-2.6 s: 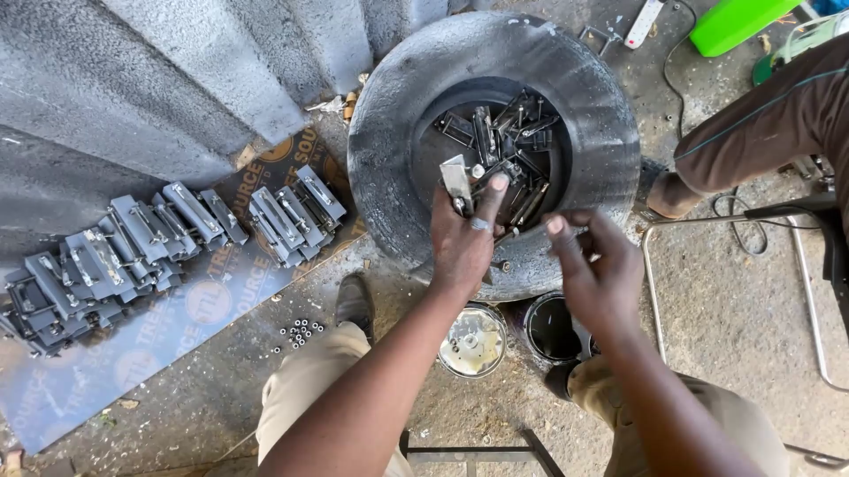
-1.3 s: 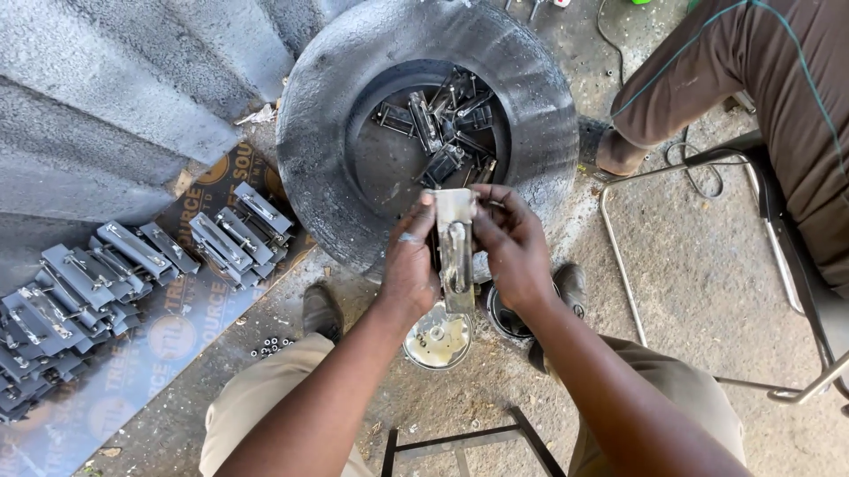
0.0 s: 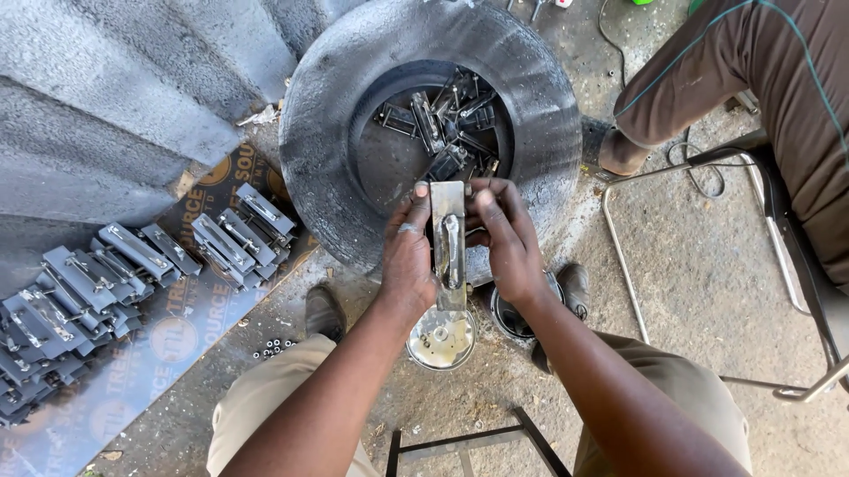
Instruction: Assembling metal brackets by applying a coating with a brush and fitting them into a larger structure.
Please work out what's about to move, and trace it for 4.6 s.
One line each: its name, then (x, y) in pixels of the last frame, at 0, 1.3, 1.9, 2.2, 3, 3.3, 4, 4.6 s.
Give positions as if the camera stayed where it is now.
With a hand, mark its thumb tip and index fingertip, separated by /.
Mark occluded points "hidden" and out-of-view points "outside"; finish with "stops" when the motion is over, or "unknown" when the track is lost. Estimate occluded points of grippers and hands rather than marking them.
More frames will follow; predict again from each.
metal angle bracket: (448, 245) (450, 249) (453, 250) (448, 249) (409, 213) (396, 215) stops
metal strip with two bolts: (451, 250) (453, 253) (456, 255) (451, 254) (417, 222) (403, 221) stops
left hand: (437, 181)/(445, 187) (446, 164)/(435, 182) (445, 179)/(447, 187) (448, 170)/(443, 182) (420, 170)/(376, 185) (391, 174)/(360, 187) (394, 169)/(361, 178) (394, 165)/(358, 173)
right hand: (485, 192)/(470, 184) (481, 200)/(476, 177) (478, 198)/(469, 180) (477, 208)/(473, 184) (447, 221)/(446, 245) (453, 240)/(437, 230) (451, 243)/(434, 222) (456, 248)/(442, 225)

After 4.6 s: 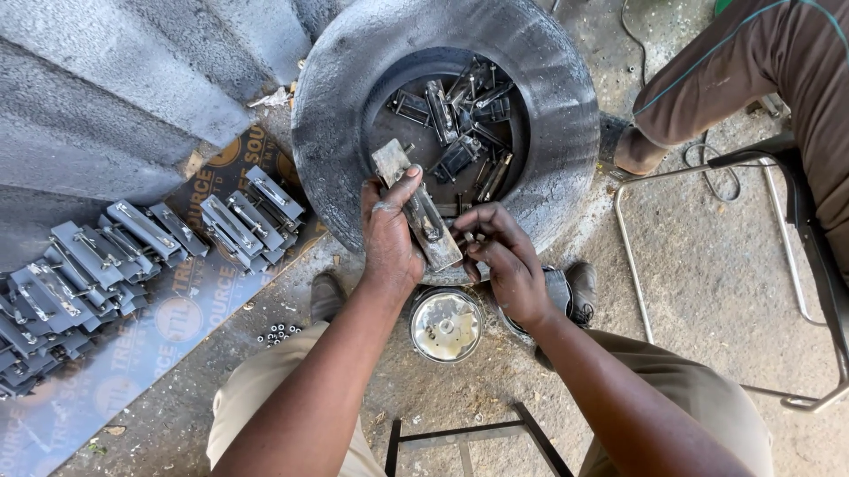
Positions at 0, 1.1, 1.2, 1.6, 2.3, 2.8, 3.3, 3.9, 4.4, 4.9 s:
metal angle bracket: (417, 205) (421, 219) (419, 220) (423, 220) (419, 222) (418, 222) (417, 223) (416, 223) (411, 226) (408, 226)
metal strip with two bolts: (423, 212) (439, 236) (437, 237) (438, 236) (433, 239) (431, 239) (431, 238) (428, 239) (421, 244) (421, 243)
left hand: (417, 158)/(377, 163) (435, 172)/(418, 181) (417, 167)/(412, 178) (399, 167)/(421, 176) (400, 167)/(419, 175) (394, 165)/(418, 176) (394, 169)/(417, 181) (395, 166)/(416, 181) (393, 170)/(410, 182) (390, 172)/(411, 184)
right hand: (476, 245)/(462, 220) (476, 220)/(468, 228) (472, 222)/(467, 226) (484, 232)/(463, 218) (469, 229)/(463, 237) (469, 236)/(467, 221) (466, 235)/(467, 236) (473, 226)/(463, 226) (463, 234)/(464, 241) (457, 248)/(461, 225)

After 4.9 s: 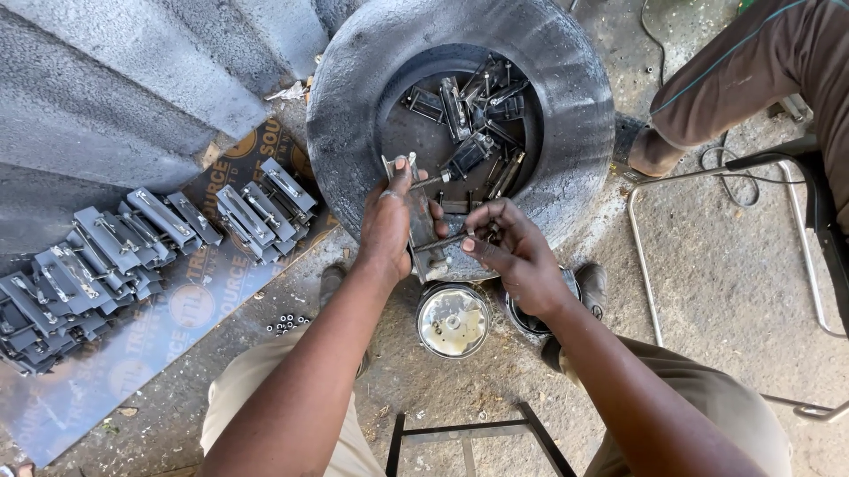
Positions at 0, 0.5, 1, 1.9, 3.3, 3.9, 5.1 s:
metal angle bracket: (418, 219) (420, 222) (446, 235) (450, 241) (448, 242) (448, 238) (443, 253)
metal strip with two bolts: (430, 236) (429, 239) (455, 242) (456, 245) (445, 246) (453, 247) (439, 250)
left hand: (402, 164)/(422, 177) (409, 165)/(424, 178) (440, 179)/(450, 190) (453, 185)/(466, 196) (453, 187)/(473, 205) (461, 185)/(462, 201) (460, 197)/(477, 234)
right hand: (466, 241)/(470, 218) (467, 237)/(464, 231) (486, 213)/(478, 196) (490, 212)/(488, 204) (503, 199)/(484, 209) (491, 206)/(480, 234) (482, 225)/(482, 222)

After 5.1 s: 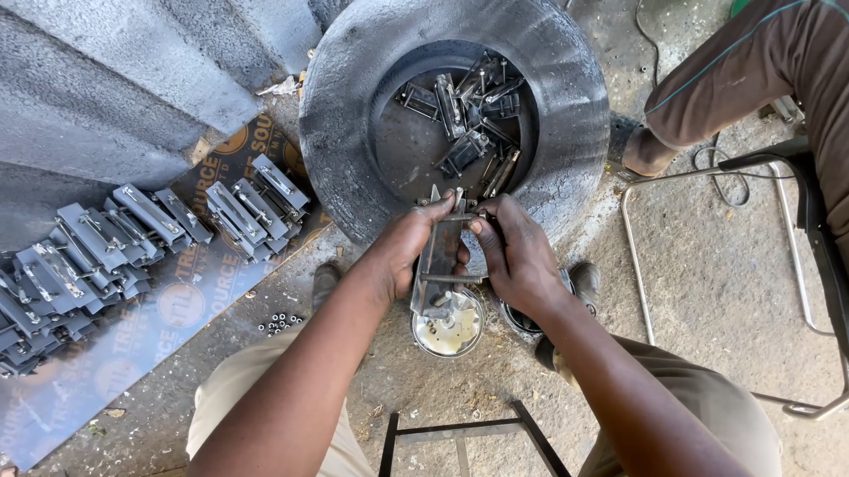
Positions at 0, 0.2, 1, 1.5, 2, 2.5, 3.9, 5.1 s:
metal angle bracket: (436, 252) (438, 240) (443, 238) (441, 232) (441, 238) (439, 246) (437, 232) (409, 233)
left hand: (454, 196)/(471, 233) (449, 185)/(458, 209) (453, 183)/(461, 203) (452, 182)/(456, 197) (449, 183)/(457, 201) (461, 193)/(460, 210) (449, 179)/(453, 195) (416, 174)/(415, 198)
right hand: (477, 224)/(476, 221) (483, 209)/(472, 216) (480, 215)/(483, 207) (493, 202)/(491, 205) (482, 220)/(483, 211) (488, 207)/(474, 229) (486, 210)/(485, 200) (446, 309)/(444, 302)

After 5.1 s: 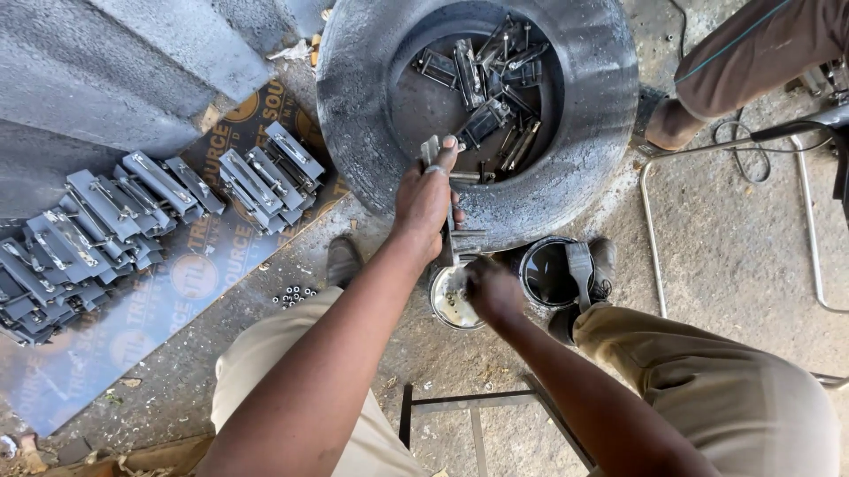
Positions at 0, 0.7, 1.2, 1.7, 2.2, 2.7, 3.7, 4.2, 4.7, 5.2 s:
metal angle bracket: (442, 201) (469, 188) (422, 173) (448, 177) (470, 183) (449, 186) (459, 204) (457, 200) (504, 210) (540, 245)
metal strip with two bolts: (459, 205) (480, 201) (555, 156) hidden hidden hidden (553, 192) stops
metal strip with two bolts: hidden (460, 155) (402, 143) (436, 181) (471, 169) (562, 181) stops
paint brush: (580, 269) (580, 269) (580, 269) (580, 269) (580, 269) (582, 265) (585, 260) (583, 266) (600, 217) (581, 218)
left hand: (452, 139)/(447, 166) (479, 167)/(466, 159) (427, 143)/(414, 140) (440, 143)/(438, 140) (464, 158)/(468, 158) (439, 149)/(427, 139) (453, 160)/(448, 152) (444, 158)/(441, 152) (488, 184)/(480, 170) (537, 240)/(560, 229)
right hand: (467, 283)/(464, 277) (468, 209)/(482, 206) (554, 171)/(557, 159) (525, 187)/(531, 192) (467, 202)/(481, 206) (560, 200)/(570, 198) (574, 257)/(597, 247) (592, 279)/(597, 274) (604, 245)/(597, 247) (575, 235)/(566, 238)

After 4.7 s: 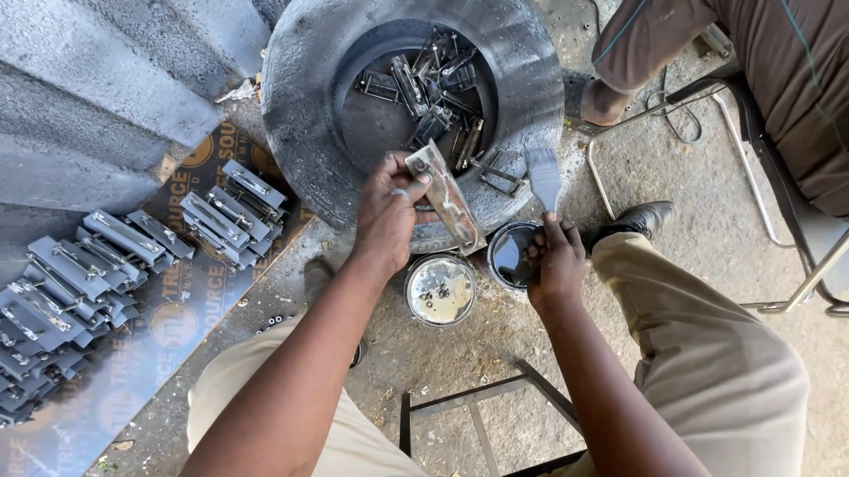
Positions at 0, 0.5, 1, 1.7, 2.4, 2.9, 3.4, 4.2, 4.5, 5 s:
metal angle bracket: (446, 197) (485, 223) (491, 204) (425, 213) (407, 217) (404, 220) (406, 222) (407, 229) stops
paint brush: (545, 192) (525, 194) (569, 169) (564, 258) (530, 258) (527, 251) (549, 242) (449, 227) (463, 223) (470, 221)
left hand: (426, 175)/(417, 164) (475, 216)/(491, 201) (443, 198)/(474, 213) (408, 218)/(412, 213) (391, 224)/(384, 220) (381, 231)/(388, 242) (375, 239)/(381, 247) stops
right hand: (551, 216)/(546, 220) (519, 210)/(512, 215) (553, 198)/(555, 199) (555, 247)/(561, 243) (532, 258)/(533, 254) (525, 253)/(530, 253) (570, 235)/(573, 245) (453, 217)/(448, 222) (478, 212)/(478, 219) (487, 215)/(488, 222)

